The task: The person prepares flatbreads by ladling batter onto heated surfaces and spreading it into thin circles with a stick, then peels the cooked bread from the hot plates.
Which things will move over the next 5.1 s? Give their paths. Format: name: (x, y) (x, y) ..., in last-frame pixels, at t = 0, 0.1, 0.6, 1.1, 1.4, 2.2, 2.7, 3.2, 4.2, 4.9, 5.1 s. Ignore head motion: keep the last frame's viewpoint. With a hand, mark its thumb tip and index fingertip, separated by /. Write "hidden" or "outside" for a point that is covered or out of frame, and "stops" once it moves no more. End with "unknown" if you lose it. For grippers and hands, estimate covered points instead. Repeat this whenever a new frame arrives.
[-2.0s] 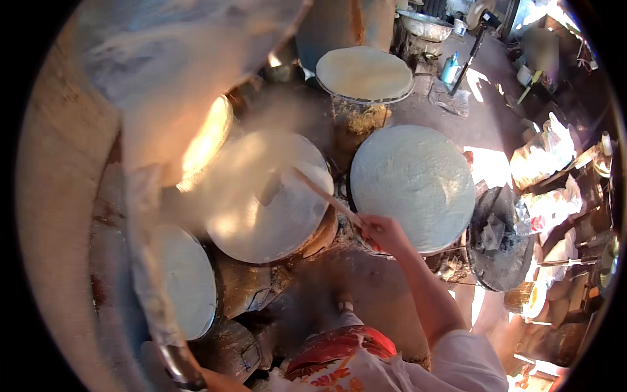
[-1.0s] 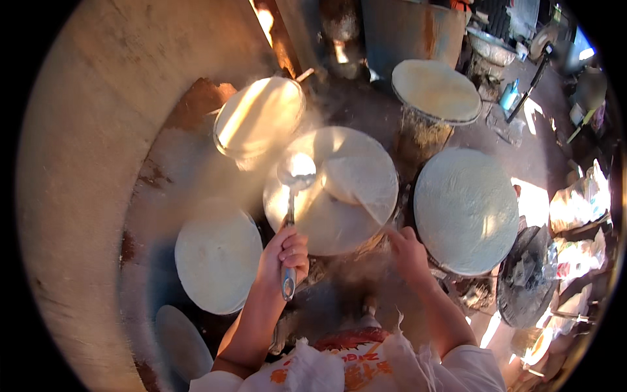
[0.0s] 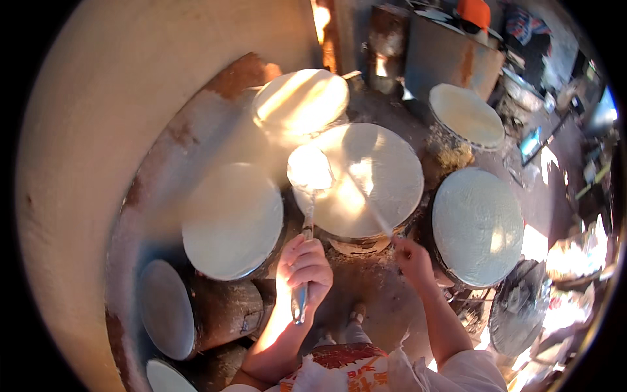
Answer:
metal ladle: (309, 201) (268, 216) (138, 298) (159, 291) (152, 294) (133, 305) (137, 327) (149, 347) (160, 368) (167, 375) (169, 365)
long flat spreading stick: (375, 213) (377, 221) (204, 276) (189, 283) (180, 281) (160, 285) (162, 277) (151, 279) (165, 315) (179, 322) (172, 303)
left hand: (300, 235)/(289, 257) (260, 256)/(251, 282) (145, 310)/(146, 322) (169, 307)/(164, 295) (167, 312)/(156, 297) (150, 322)/(143, 312) (150, 337)/(154, 345) (168, 351)/(161, 350) (175, 372)/(170, 372) (181, 385)/outside (186, 372)/(186, 377)
right hand: (399, 251)/(398, 236) (398, 249)/(396, 235) (253, 311)/(241, 295) (217, 314)/(208, 299) (213, 312)/(200, 301) (196, 302)/(185, 296) (193, 287)/(184, 285) (174, 274)/(167, 278) (169, 285)/(165, 291) (182, 276)/(177, 285) (186, 270)/(179, 276)

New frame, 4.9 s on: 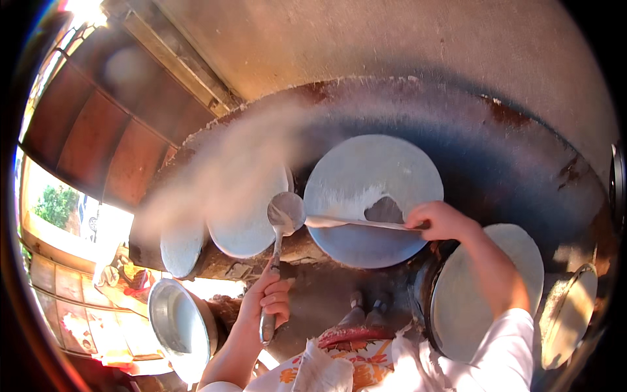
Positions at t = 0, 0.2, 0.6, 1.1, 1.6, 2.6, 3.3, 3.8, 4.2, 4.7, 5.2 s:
metal ladle: (279, 242) (298, 242) (287, 253) (197, 261) (189, 268) (288, 253) (367, 218) (336, 222) (318, 258) (141, 317) (182, 319)
long flat spreading stick: (362, 223) (387, 209) (365, 248) (322, 237) (325, 261) (412, 254) (433, 239) (415, 266) (404, 249) (266, 280) (216, 240)
left hand: (274, 270)/(265, 284) (296, 269)/(289, 273) (295, 272)/(297, 249) (234, 265)/(226, 271) (222, 272)/(223, 264) (284, 261)/(295, 237) (337, 219)/(325, 233) (348, 220)/(344, 220) (324, 249)/(310, 268) (162, 324)/(164, 334) (197, 297)/(202, 294)
right hand: (429, 229)/(415, 221) (436, 232)/(428, 222) (420, 284)/(411, 276) (314, 266)/(320, 259) (316, 289)/(324, 282) (406, 294)/(409, 283) (420, 287)/(426, 272) (405, 302)/(409, 290) (389, 284)/(395, 272) (296, 327)/(297, 315) (240, 278)/(237, 266)

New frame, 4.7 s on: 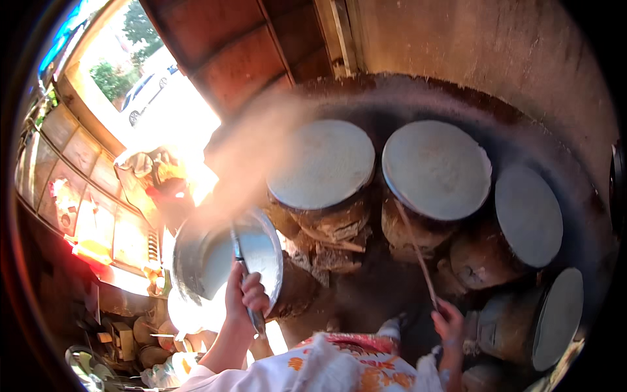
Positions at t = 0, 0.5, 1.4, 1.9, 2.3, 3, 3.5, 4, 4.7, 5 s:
metal ladle: (236, 245) (258, 269) (276, 268) stops
long flat spreading stick: (418, 257) (379, 190) (402, 138) (386, 75) (384, 52) (461, 123) (456, 121) (491, 114) hidden hidden
thin round flatbread: (321, 164) (321, 164) (322, 165) (333, 109) (345, 109) (425, 184) (433, 173) (473, 154) (556, 293) (555, 314)
left hand: (240, 265)/(242, 283) (283, 245)/(284, 244) (270, 157)/(267, 161) (287, 131)/(284, 134) (284, 113)/(279, 108) (390, 137)/(387, 138) (401, 134)/(396, 134) (433, 129)/(436, 124) (568, 233)/(572, 231) (583, 267)/(582, 264)
right hand: (435, 316)/(438, 303) (398, 243)/(401, 229) (425, 197)/(427, 185) (389, 133)/(393, 129) (395, 102)/(413, 98) (474, 166)/(480, 167) (476, 163)/(479, 162) (489, 169)/(492, 166) (549, 344)/(548, 353) unknown

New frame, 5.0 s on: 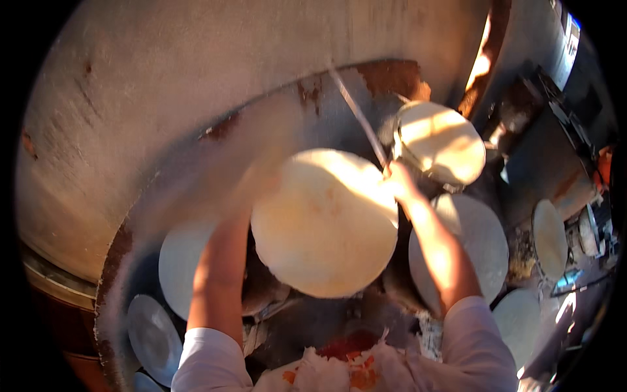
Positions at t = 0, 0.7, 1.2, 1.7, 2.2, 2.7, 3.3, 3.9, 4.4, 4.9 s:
long flat spreading stick: (361, 120) (352, 139) (438, 132) (509, 111) (477, 143) (257, 314) (150, 286) outside outside outside
thin round flatbread: (325, 222) (324, 237) (332, 220) (442, 126) (419, 153) (431, 144) stops
left hand: (278, 177)/(275, 178) (285, 186)/(281, 188) (276, 184)/(271, 181) (421, 131)/(427, 128) (369, 177)/(377, 168) outside outside outside outside outside
right hand: (378, 183)/(387, 179) (375, 186)/(380, 183) (424, 183)/(440, 180) (492, 142)/(493, 143) (467, 171)/(464, 168) (289, 315)/(277, 305) (171, 282)/(170, 278) outside outside outside

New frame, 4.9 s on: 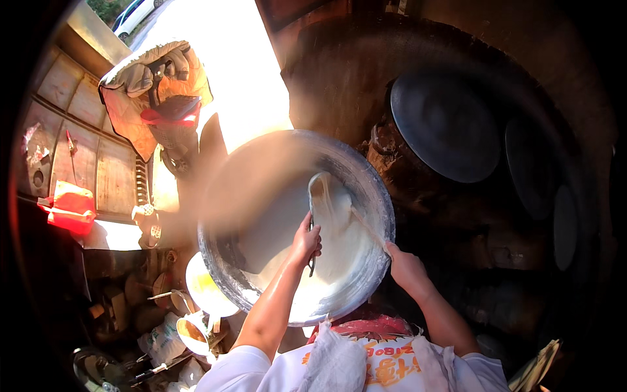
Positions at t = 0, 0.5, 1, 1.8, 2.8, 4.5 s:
metal ladle: (313, 211) (356, 235) hidden (323, 323) (534, 142) (455, 108)
long flat spreading stick: (369, 228) (366, 245) (418, 235) (364, 239) (485, 162) (479, 127)
left hand: (319, 226)/(312, 213) (349, 239)/(349, 251) (307, 327)/(336, 381) (291, 255)/(282, 287) (474, 172)/(472, 142) (403, 151)/(397, 128)
right hand: (394, 260)/(387, 248) (384, 273)/(381, 261) (461, 288)/(439, 248) (402, 279)/(385, 266) (468, 210)/(475, 201) (479, 163)/(478, 152)

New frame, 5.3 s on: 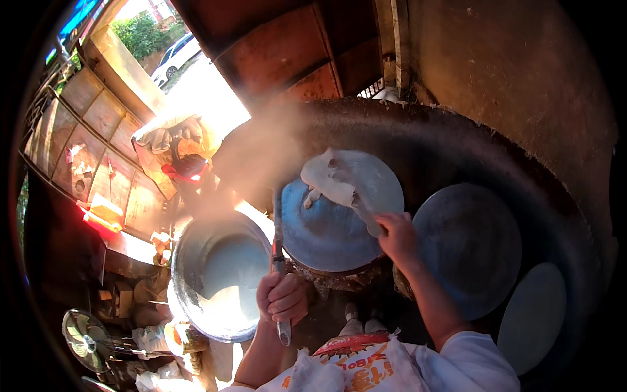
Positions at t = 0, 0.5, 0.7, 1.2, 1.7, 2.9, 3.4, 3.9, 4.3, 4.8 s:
metal ladle: (277, 220) (262, 182) (225, 144) (236, 231) (252, 255) (198, 259) (231, 252) (294, 244) (302, 226) (318, 247)
long flat spreading stick: (358, 204) (359, 201) (350, 192) (326, 206) (352, 207) (323, 263) (359, 252) (360, 240) (397, 234) (353, 255)
left hand: (280, 264)/(275, 288) (260, 288)/(256, 319) (250, 308)/(253, 346) (242, 274)/(239, 249) (261, 279)/(255, 261) (200, 280)/(202, 264) (229, 286)/(236, 256) (287, 265)/(296, 245) (295, 237)/(279, 248) (326, 248)/(314, 257)
right hand: (388, 226)/(381, 216) (389, 220)/(380, 211) (373, 211)/(365, 204) (368, 216)/(359, 212) (393, 223)/(383, 216) (314, 280)/(322, 275) (356, 290)/(362, 279) (376, 279)/(380, 264) (392, 281)/(398, 268) (352, 292)/(358, 282)

